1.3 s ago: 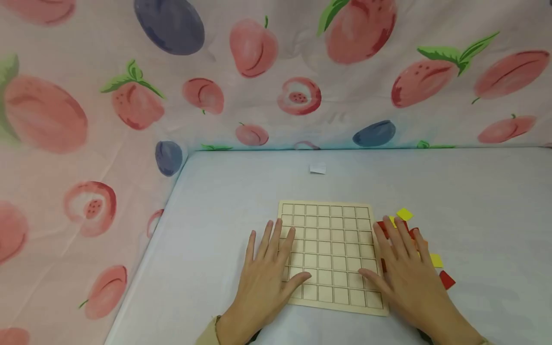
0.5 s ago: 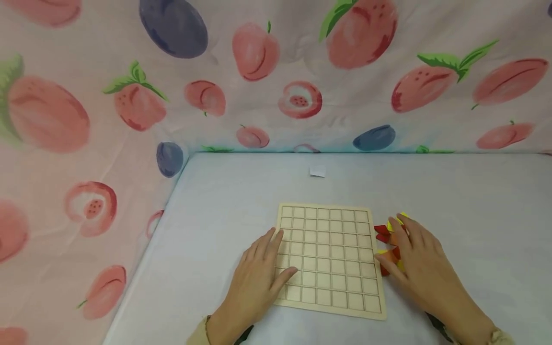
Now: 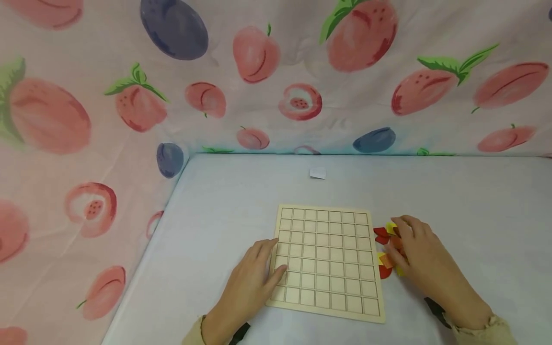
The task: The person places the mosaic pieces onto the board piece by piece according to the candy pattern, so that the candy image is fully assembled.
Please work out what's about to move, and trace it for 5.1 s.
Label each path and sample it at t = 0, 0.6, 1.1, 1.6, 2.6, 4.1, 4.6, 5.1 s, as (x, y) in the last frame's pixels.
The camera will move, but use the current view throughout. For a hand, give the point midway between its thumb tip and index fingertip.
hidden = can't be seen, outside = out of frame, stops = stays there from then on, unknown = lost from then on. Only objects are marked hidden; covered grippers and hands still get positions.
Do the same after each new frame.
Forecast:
red quarter-circle mosaic piece: (398, 232) (398, 232) (398, 232) (399, 230) (400, 229) (375, 235) (366, 241) (366, 241)
left hand: (285, 252) (279, 256) stops
right hand: (390, 235) (395, 234) (395, 236) (396, 236) (395, 233) (373, 236) (367, 240) (368, 242)

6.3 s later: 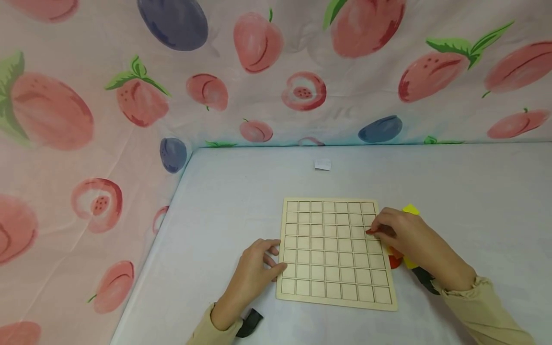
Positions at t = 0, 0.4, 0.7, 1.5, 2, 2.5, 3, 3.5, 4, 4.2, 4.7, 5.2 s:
right hand: (372, 236) (372, 237) (371, 236) (371, 231) (372, 233) (370, 235) (375, 233) (386, 235) (396, 229) stops

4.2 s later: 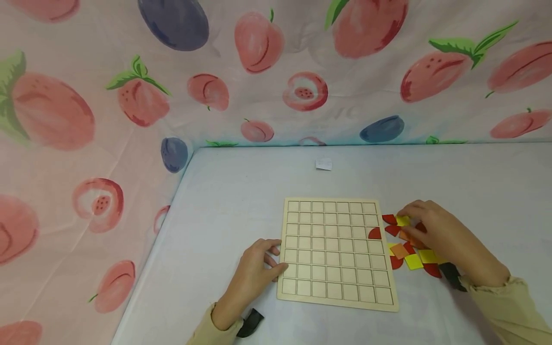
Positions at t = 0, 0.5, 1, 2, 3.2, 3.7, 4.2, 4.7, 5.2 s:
yellow square mosaic piece: (403, 220) (403, 221) (400, 222) (380, 246) (375, 246) stops
right hand: (399, 225) (400, 223) (398, 226) (377, 245) (385, 237) (388, 235) (389, 233) (389, 235) (387, 243)

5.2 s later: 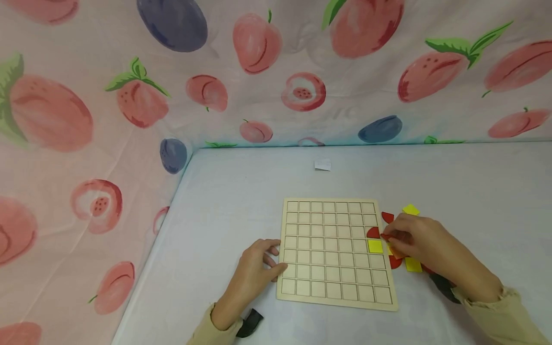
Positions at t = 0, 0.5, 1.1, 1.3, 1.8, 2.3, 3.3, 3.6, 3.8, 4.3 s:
red quarter-circle mosaic piece: (386, 236) (379, 250) (375, 261) stops
right hand: (385, 242) (378, 256) (374, 266) (375, 265) (374, 264) (376, 264) (384, 253) (391, 251) stops

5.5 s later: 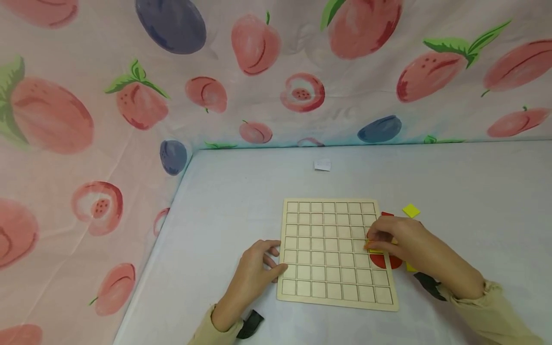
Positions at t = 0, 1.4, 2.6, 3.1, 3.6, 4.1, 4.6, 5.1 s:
orange square mosaic piece: (373, 246) (360, 245) stops
right hand: (369, 246) (355, 249) (377, 228) (385, 221) (384, 218) (388, 215) (384, 217) (373, 222)

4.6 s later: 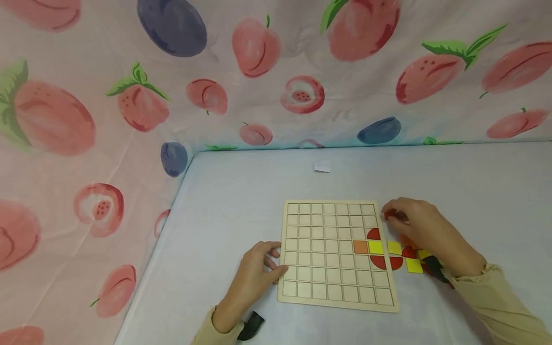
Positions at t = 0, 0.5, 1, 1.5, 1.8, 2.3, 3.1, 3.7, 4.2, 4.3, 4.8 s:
red quarter-circle mosaic piece: (389, 214) (377, 219) (363, 227) (359, 232) stops
right hand: (384, 218) (373, 223) (362, 227) (358, 230) (357, 232) (357, 232) (381, 238) (390, 248) (392, 249) (394, 248) (405, 244)

